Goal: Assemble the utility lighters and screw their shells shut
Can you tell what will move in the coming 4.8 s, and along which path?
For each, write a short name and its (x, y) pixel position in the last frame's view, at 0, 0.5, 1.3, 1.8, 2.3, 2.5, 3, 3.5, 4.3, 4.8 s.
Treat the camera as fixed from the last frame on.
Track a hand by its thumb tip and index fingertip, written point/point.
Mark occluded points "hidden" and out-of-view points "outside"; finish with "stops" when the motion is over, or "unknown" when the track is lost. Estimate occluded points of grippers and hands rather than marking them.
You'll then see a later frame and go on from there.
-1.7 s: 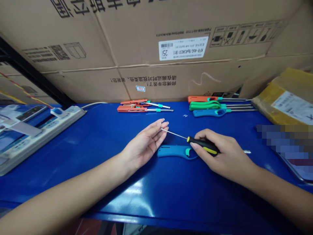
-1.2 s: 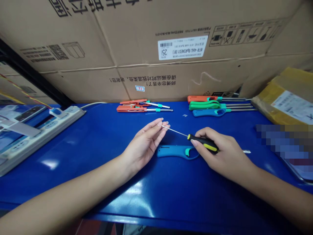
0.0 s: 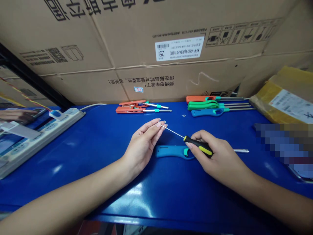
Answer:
black and yellow screwdriver: (192, 142) (190, 144) (192, 144) (194, 141) (227, 114) (245, 104) (175, 134) (169, 136) (161, 145) (153, 145)
blue utility lighter: (184, 152) (184, 152) (184, 152) (184, 152) (184, 152) (187, 153) (187, 159) stops
small silver screw: (162, 125) (161, 127) (162, 125) (161, 123) (177, 99) (178, 119) (152, 166) (151, 163) (145, 167) hidden
left hand: (160, 125)/(159, 118) (161, 127)/(161, 119) (162, 125)/(163, 120) (160, 124)/(161, 117) (164, 143)/(167, 133) (163, 160)/(168, 148) (170, 173)/(173, 158) stops
right hand: (188, 143)/(191, 146) (186, 146)/(189, 147) (187, 141)/(190, 154) (191, 141)/(189, 141) (225, 114)/(229, 110) (246, 91)/(246, 98) (163, 121)/(175, 137) (158, 124)/(171, 138) (149, 140)/(163, 147) (158, 143)/(140, 127)

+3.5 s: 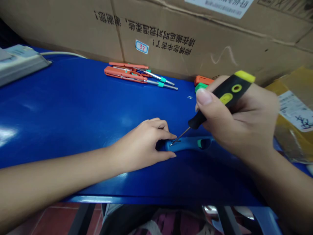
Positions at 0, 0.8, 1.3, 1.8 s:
black and yellow screwdriver: (208, 112) (202, 122) (195, 120) (193, 124)
right hand: (196, 91)/(205, 115) (183, 111)/(198, 126) (200, 118)/(178, 87) (195, 121)/(167, 87)

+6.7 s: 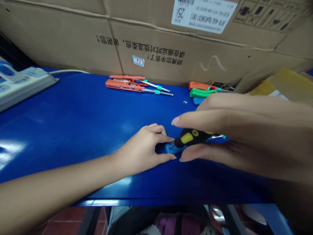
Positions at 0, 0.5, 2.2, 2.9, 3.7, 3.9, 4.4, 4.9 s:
black and yellow screwdriver: (188, 138) (186, 133) (173, 135) (196, 105) (190, 114) stops
blue utility lighter: (193, 144) (193, 146) (177, 151) (189, 144) (190, 116) (185, 120) (187, 135) (186, 133)
left hand: (176, 156)/(177, 145) (176, 156)/(177, 143) (173, 153)/(172, 149) (172, 156)/(174, 135) (169, 119)/(160, 128) (169, 127)/(161, 128) (175, 138)/(167, 142) (178, 135)/(160, 146)
right hand: (191, 148)/(165, 121) (192, 141)/(161, 116) (191, 139)/(164, 128) (208, 109)/(211, 102) (219, 117)/(211, 118) (210, 124)/(205, 124) (195, 143)/(192, 139) (192, 142)/(192, 141)

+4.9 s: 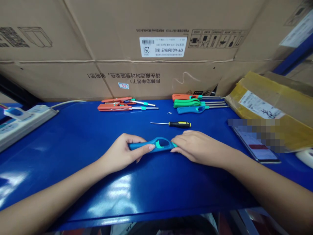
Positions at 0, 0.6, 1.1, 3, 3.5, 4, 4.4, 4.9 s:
black and yellow screwdriver: (174, 124) (174, 124) (174, 124) (174, 124) (174, 124) (174, 124) (180, 125) (189, 126)
blue utility lighter: (160, 144) (157, 149) (157, 148) hidden (197, 104) stops
orange utility lighter: (123, 108) (123, 108) (123, 108) (123, 108) (123, 108) (122, 110) (123, 119) (149, 148)
left hand: (155, 147)/(142, 160) (150, 142)/(139, 159) (149, 143)/(136, 160) unknown
right hand: (172, 152)/(175, 151) (174, 146)/(169, 148) (175, 145)/(169, 143) (178, 131)/(175, 130) (178, 131)/(173, 125) (177, 131)/(172, 124) (187, 128)/(183, 125) (195, 128)/(192, 125)

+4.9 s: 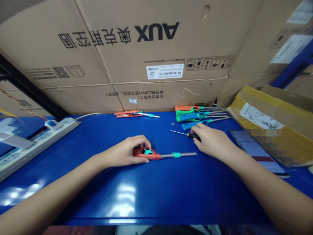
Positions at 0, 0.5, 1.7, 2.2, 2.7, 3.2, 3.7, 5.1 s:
black and yellow screwdriver: (190, 136) (188, 135) (188, 137) (188, 137) (191, 137) (188, 145) (189, 148) (184, 142)
blue utility lighter: (203, 123) (203, 123) (203, 123) (203, 123) (203, 123) (203, 123) (201, 123) (182, 156)
orange utility lighter: (153, 155) (161, 158) (161, 158) (161, 158) (128, 137) (128, 125) (123, 126) (123, 126)
left hand: (149, 161)/(151, 150) (157, 168)/(161, 149) (156, 164)/(159, 153) (154, 163)/(158, 153) (127, 129)/(127, 126) (146, 121)/(145, 116) (185, 129)/(182, 124) (170, 122)/(170, 121)
right hand: (196, 138)/(193, 135) (191, 138)/(189, 136) (189, 140)/(188, 136) (189, 140)/(188, 137) (195, 137)/(192, 138) (194, 143)/(191, 146) (194, 145)/(193, 149) (187, 144)/(190, 145)

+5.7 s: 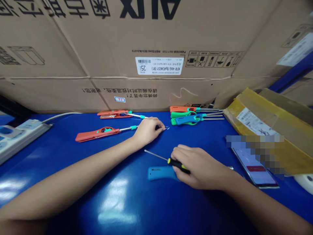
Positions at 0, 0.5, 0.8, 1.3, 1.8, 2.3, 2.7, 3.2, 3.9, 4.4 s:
black and yellow screwdriver: (174, 163) (180, 136) (180, 141) (190, 155) (188, 156) (188, 156) (187, 156) (187, 163) (183, 171) (182, 173)
small silver screw: (165, 129) (150, 148) (151, 157) (154, 165) (154, 169) (154, 170) (153, 171) (151, 177) (149, 184) (149, 185)
left hand: (166, 128)/(165, 124) (151, 148)/(150, 150) (151, 158)/(150, 158) (151, 167)/(154, 167) (153, 170)/(155, 170) (152, 171)/(156, 172) (152, 170)/(155, 171) (157, 186)/(159, 173) (159, 189)/(159, 174) (159, 189)/(159, 174)
right hand: (177, 167)/(179, 167) (181, 144)/(176, 138) (184, 137)/(183, 137) (190, 141)/(195, 146) (187, 142)/(192, 146) (187, 142)/(193, 147) (188, 145)/(192, 147) (186, 149)/(189, 153) (181, 161)/(186, 161) (179, 164)/(184, 165)

